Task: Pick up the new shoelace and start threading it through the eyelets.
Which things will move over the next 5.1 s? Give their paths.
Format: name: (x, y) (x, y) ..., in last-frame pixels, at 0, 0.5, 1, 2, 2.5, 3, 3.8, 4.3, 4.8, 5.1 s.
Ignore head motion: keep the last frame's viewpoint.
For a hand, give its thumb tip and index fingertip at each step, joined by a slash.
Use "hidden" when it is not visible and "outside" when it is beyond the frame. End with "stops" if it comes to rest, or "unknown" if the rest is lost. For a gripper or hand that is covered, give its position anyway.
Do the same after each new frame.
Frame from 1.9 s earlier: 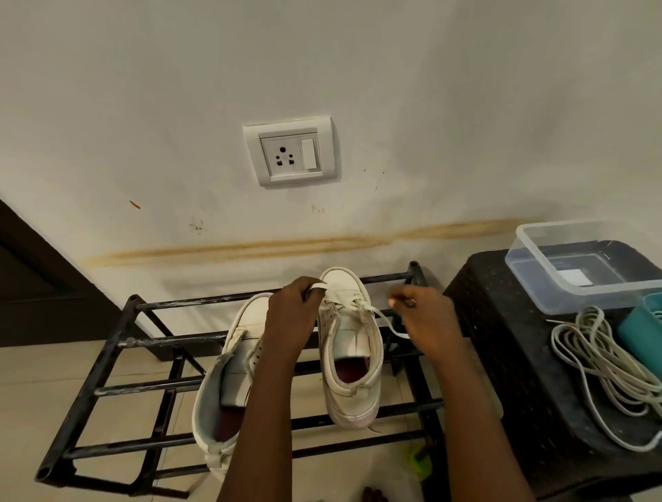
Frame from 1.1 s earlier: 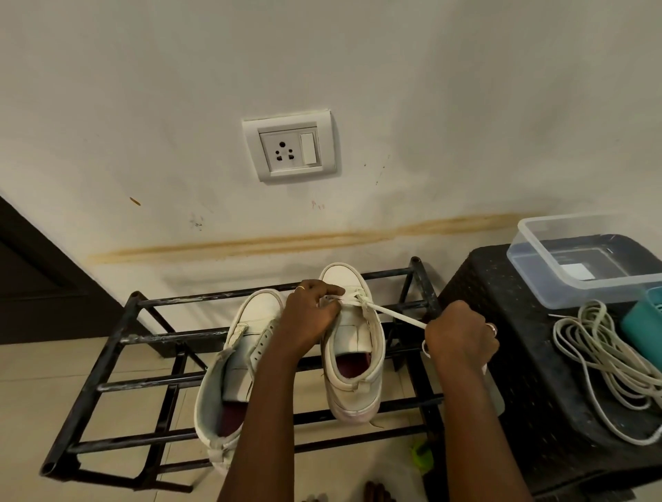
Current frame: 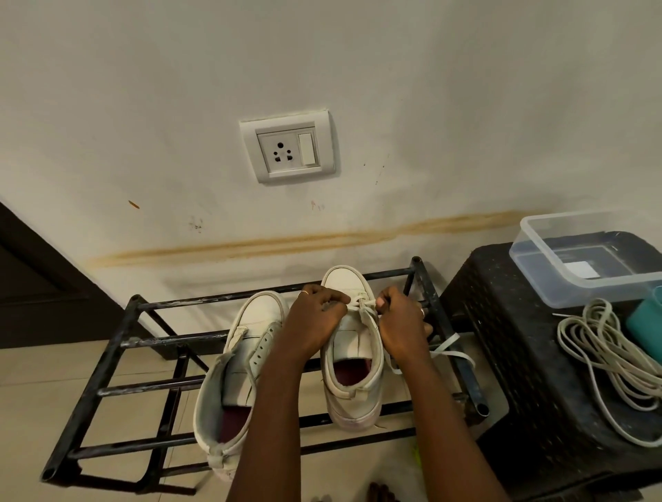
white shoelace: (376, 316) (383, 306) (389, 319) (438, 319) (423, 307) (426, 314) (427, 320) (436, 315) (419, 345) (432, 357)
left hand: (343, 301)/(355, 299) (344, 299)/(353, 287) (389, 282)/(394, 286) (438, 267)/(438, 258) (422, 305)/(418, 282) (423, 313)/(417, 306) (440, 280)/(441, 277) (426, 322)/(417, 312) (365, 312)/(328, 307) (339, 321)/(324, 343)
right hand: (387, 306)/(376, 305) (402, 289)/(387, 283) (416, 273)/(416, 275) (428, 256)/(427, 241) (447, 244)/(445, 230) (431, 253)/(432, 243) (435, 253)/(433, 239) (460, 236)/(461, 222) (407, 248)/(404, 242) (341, 293)/(337, 283)

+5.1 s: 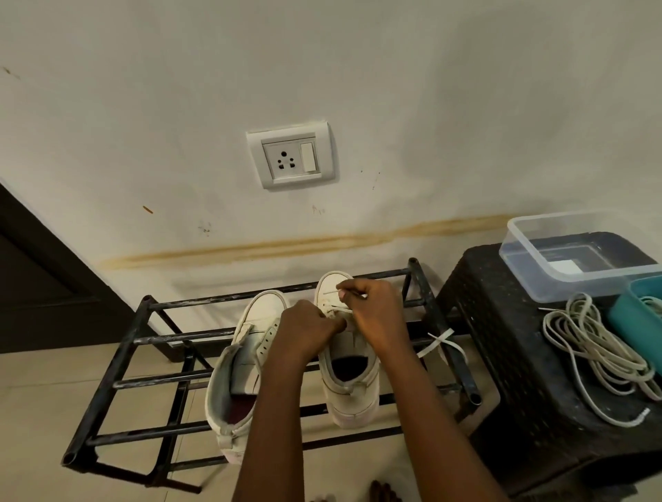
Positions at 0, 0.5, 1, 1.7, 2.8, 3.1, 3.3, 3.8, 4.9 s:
white shoelace: (426, 349) (422, 352) (419, 352) (424, 352) (322, 317) (332, 314) (332, 312) (303, 312) (332, 313)
left hand: (339, 317)/(325, 336) (302, 325)/(314, 331) (305, 323)/(315, 332) (309, 320)/(318, 319) (288, 280)/(288, 275) (316, 313)/(317, 312) (316, 312)/(315, 316) (179, 301)/(175, 311) (316, 314)/(319, 309)
right hand: (341, 290)/(338, 281) (335, 302)/(329, 304) (334, 304)/(330, 299) (335, 309)/(328, 302) (360, 316)/(367, 307) (361, 318)/(368, 304) (361, 318)/(369, 305) (365, 322)/(372, 305) (357, 310)/(360, 290)

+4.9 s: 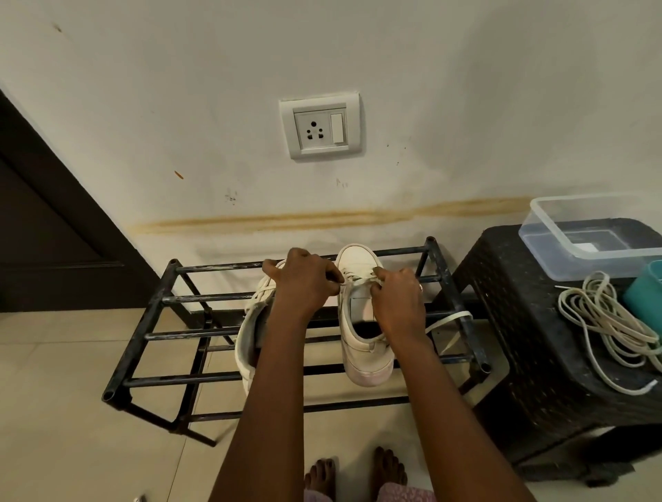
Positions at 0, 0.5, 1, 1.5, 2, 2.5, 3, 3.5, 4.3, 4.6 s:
white shoelace: (354, 279) (348, 282) (349, 278) (354, 281) (362, 279) (366, 280) (368, 279) (366, 279) (396, 261) (418, 226)
left hand: (338, 279)/(341, 275) (318, 283)/(328, 281) (346, 272)/(341, 283) (329, 285)/(337, 289) (342, 271)/(335, 287) (333, 283)/(334, 291) (336, 277)/(331, 290) (330, 260)/(339, 262) (383, 247)/(385, 240) (418, 224)/(420, 218)
right hand: (378, 278)/(380, 260) (380, 280)/(377, 260) (367, 270)/(365, 264) (381, 283)/(373, 261) (389, 281)/(382, 280) (405, 280)/(396, 282) (410, 279)/(398, 281) (387, 274)/(397, 292) (408, 226)/(402, 228) (421, 203)/(419, 194)

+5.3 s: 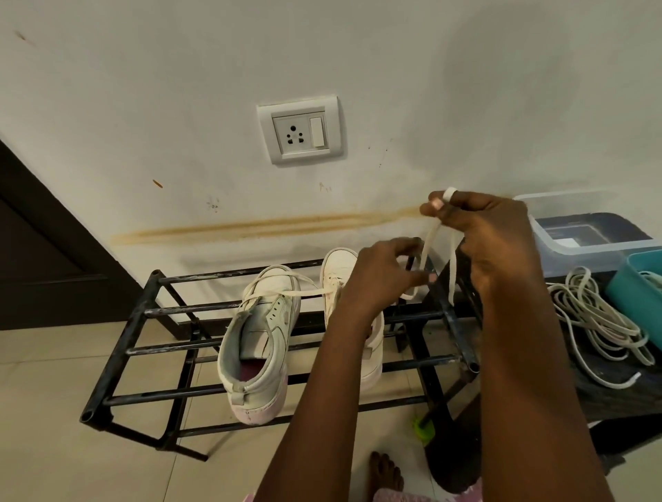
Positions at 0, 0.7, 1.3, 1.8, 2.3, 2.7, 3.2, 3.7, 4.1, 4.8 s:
white shoelace: (424, 259) (416, 269) (413, 274) (423, 283) (410, 285) (369, 285) (335, 285) (328, 288) (324, 289) (342, 287)
left hand: (434, 273)/(422, 244) (398, 287)/(394, 288) (429, 244)/(433, 249) (448, 262)/(444, 241) (409, 263)/(398, 249) (350, 289)/(331, 303) (317, 296)/(324, 301) (314, 297)/(326, 297) (318, 295)/(327, 299) (322, 298)/(324, 298)
right hand: (428, 201)/(427, 192) (431, 195)/(431, 191) (420, 204)/(416, 197) (422, 198)/(420, 196) (431, 199)/(429, 192) (362, 248)/(358, 246) (343, 275)/(339, 275) (336, 281)/(328, 280) (335, 284)/(332, 280) (344, 288)/(339, 270)

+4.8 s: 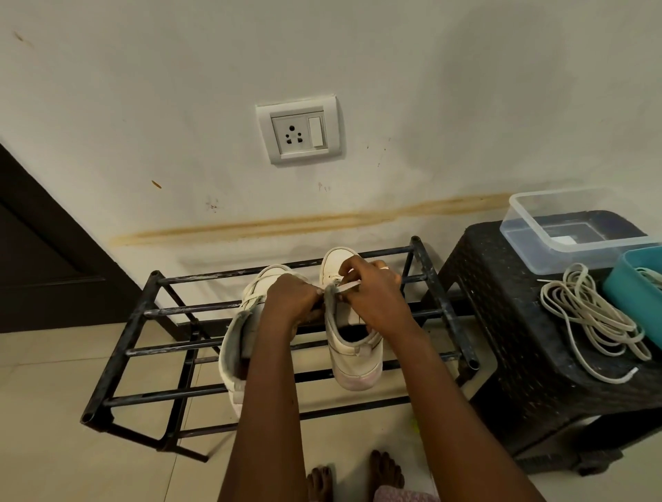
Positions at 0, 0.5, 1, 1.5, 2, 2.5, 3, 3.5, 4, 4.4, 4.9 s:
white shoelace: (342, 287) (329, 287) (309, 289) (346, 285) (322, 283) (313, 292) (346, 287) (334, 290) (330, 292) (330, 290) (325, 283)
left hand: (323, 298)/(324, 298) (271, 268)/(286, 266) (171, 230)/(175, 226) (336, 285)/(337, 280) (260, 260)/(273, 250) (216, 249)/(211, 226) (333, 293)/(336, 285) (311, 298)/(318, 295) (307, 310)/(316, 303) (317, 299)/(316, 309) (339, 288)/(338, 290)
right hand: (345, 288)/(339, 270) (359, 291)/(372, 268) (367, 290)/(382, 273) (368, 288)/(386, 271) (369, 288)/(386, 272) (365, 287)/(377, 274) (365, 281)/(365, 273) (372, 280)/(367, 268) (378, 277)/(371, 270) (379, 276)/(374, 266) (374, 275)/(376, 262)

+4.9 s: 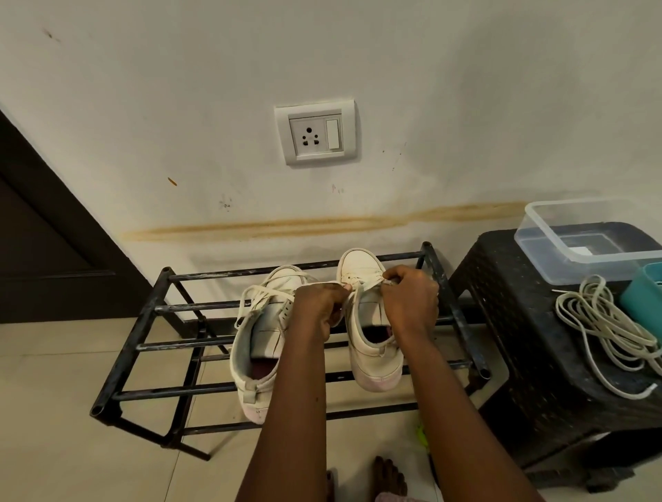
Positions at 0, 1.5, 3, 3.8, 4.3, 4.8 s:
white shoelace: (336, 285) (338, 277) (325, 295) (321, 310) (367, 282) (384, 280)
left hand: (350, 291)/(349, 293) (327, 218)/(338, 215) (317, 213)/(325, 207) (316, 210)/(327, 216) (368, 272)/(368, 263) (377, 283)/(360, 268)
right hand: (386, 279)/(388, 266) (330, 244)/(327, 234) (317, 268)/(314, 260) (373, 265)/(366, 247) (378, 281)/(383, 273) (406, 292)/(397, 282)

